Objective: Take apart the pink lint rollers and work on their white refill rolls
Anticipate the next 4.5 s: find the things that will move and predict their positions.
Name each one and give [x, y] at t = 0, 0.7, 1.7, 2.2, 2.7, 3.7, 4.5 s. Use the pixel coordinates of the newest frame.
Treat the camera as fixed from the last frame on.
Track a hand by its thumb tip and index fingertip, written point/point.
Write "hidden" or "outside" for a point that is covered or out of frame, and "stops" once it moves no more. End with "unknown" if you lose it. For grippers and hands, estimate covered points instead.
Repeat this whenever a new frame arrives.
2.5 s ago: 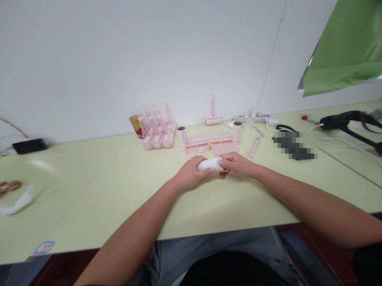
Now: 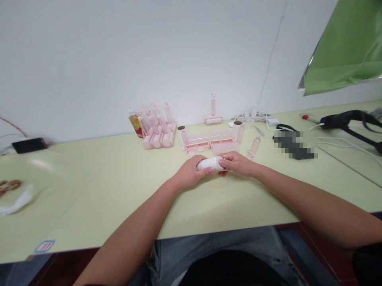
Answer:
pink lint roller frame: [218, 171] hidden hidden hidden [221, 164] stops
left hand: [214, 170]/[209, 164] [213, 170]/[207, 163] [213, 170]/[206, 158] [214, 172]/[208, 154] [218, 178]/[211, 156] [217, 179]/[213, 157] [217, 179]/[212, 159]
right hand: [218, 162]/[219, 170] [217, 163]/[218, 170] [219, 162]/[214, 170] [215, 166]/[216, 172] [212, 170]/[218, 174] stops

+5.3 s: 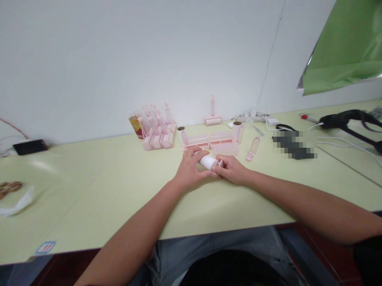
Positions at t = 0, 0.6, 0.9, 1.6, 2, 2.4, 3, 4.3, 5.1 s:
left hand: [216, 177]/[210, 154] [214, 173]/[211, 153] [214, 171]/[211, 152] [214, 171]/[210, 150] [210, 167]/[208, 150] [210, 168]/[209, 152] [210, 167]/[209, 151] [211, 167]/[209, 151] [218, 170]/[214, 157]
right hand: [212, 170]/[218, 170] [211, 174]/[219, 168] [211, 172]/[219, 167] [212, 171]/[217, 167] [213, 168]/[216, 163] [212, 169]/[213, 161] [212, 168]/[212, 161] [213, 166]/[211, 153] [212, 167]/[212, 166]

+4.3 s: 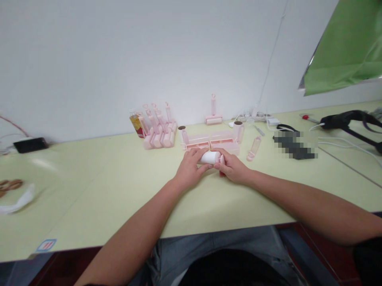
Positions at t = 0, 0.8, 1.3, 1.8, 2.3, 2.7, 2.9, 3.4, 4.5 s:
white lint refill roll: [209, 158] [211, 162] [211, 163] [211, 163] [211, 164] [211, 164] [211, 164] [212, 164] [196, 161]
pink lint roller frame: [222, 159] [220, 161] [220, 161] [221, 162] [220, 162] [220, 163] [220, 163] [219, 162] [203, 166]
left hand: [212, 166]/[210, 150] [219, 169]/[215, 156] [219, 170]/[216, 159] [219, 170]/[216, 160] [218, 171]/[216, 160] [219, 171]/[216, 160] [218, 171]/[216, 160] [219, 171]/[217, 159] [205, 154]/[202, 154]
right hand: [213, 165]/[212, 152] [213, 166]/[213, 165] [213, 166]/[214, 166] [213, 166]/[214, 167] [213, 167]/[215, 167] [213, 168]/[214, 167] [213, 168]/[213, 167] [213, 168]/[213, 166] [214, 164]/[213, 160]

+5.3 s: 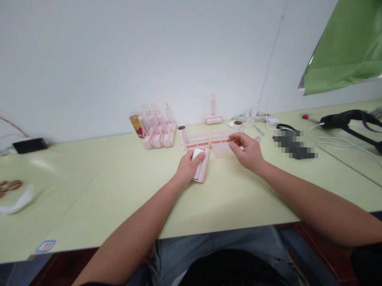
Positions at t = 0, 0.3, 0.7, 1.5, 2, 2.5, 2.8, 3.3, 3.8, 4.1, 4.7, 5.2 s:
translucent pink roller handle: [258, 139] [258, 139] [258, 139] [259, 132] [237, 142] [216, 167] stops
right hand: [231, 143]/[230, 139] [260, 120]/[260, 118] [251, 135]/[257, 129] [252, 136]/[254, 134] [232, 146]/[231, 143] [217, 173]/[211, 169] [215, 176]/[213, 171] [214, 174]/[211, 171] [215, 173]/[212, 174] [216, 173]/[216, 168] [215, 172]/[219, 170] [216, 172]/[219, 170]

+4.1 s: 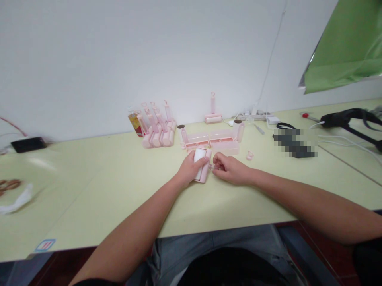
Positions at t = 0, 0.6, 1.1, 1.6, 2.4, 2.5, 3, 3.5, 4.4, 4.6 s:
white lint refill roll: [199, 161] [200, 162] [200, 162] [197, 161] [197, 162] [198, 162] [200, 163] [200, 165] [183, 158] [181, 156]
pink lint roller frame: [206, 167] [207, 167] [206, 167] [205, 164] [206, 164] [206, 164] [209, 165] [209, 166] [193, 157] [191, 155]
translucent pink roller handle: [216, 167] [216, 167] [216, 167] [218, 165] [218, 165] [218, 165] [221, 165] [221, 166] [210, 154] [209, 153]
small pink handle end cap: [249, 156] [249, 156] [249, 156] [249, 156] [249, 156] [249, 156] [249, 156] [249, 156] [230, 150] [226, 150]
left hand: [208, 158]/[204, 156] [209, 158]/[204, 157] [209, 157]/[204, 157] [206, 155]/[204, 154] [206, 155]/[203, 153] [206, 155]/[203, 153] [210, 158]/[209, 156] [201, 159]/[217, 154] [182, 151]/[198, 146] [179, 150]/[195, 144]
right hand: [215, 172]/[215, 167] [215, 171]/[219, 169] [215, 171]/[218, 169] [219, 167]/[214, 162] [218, 160]/[216, 162] [218, 161]/[215, 162] [219, 158]/[219, 161] [219, 156]/[219, 160] [232, 148]/[233, 150] [228, 149]/[230, 150]

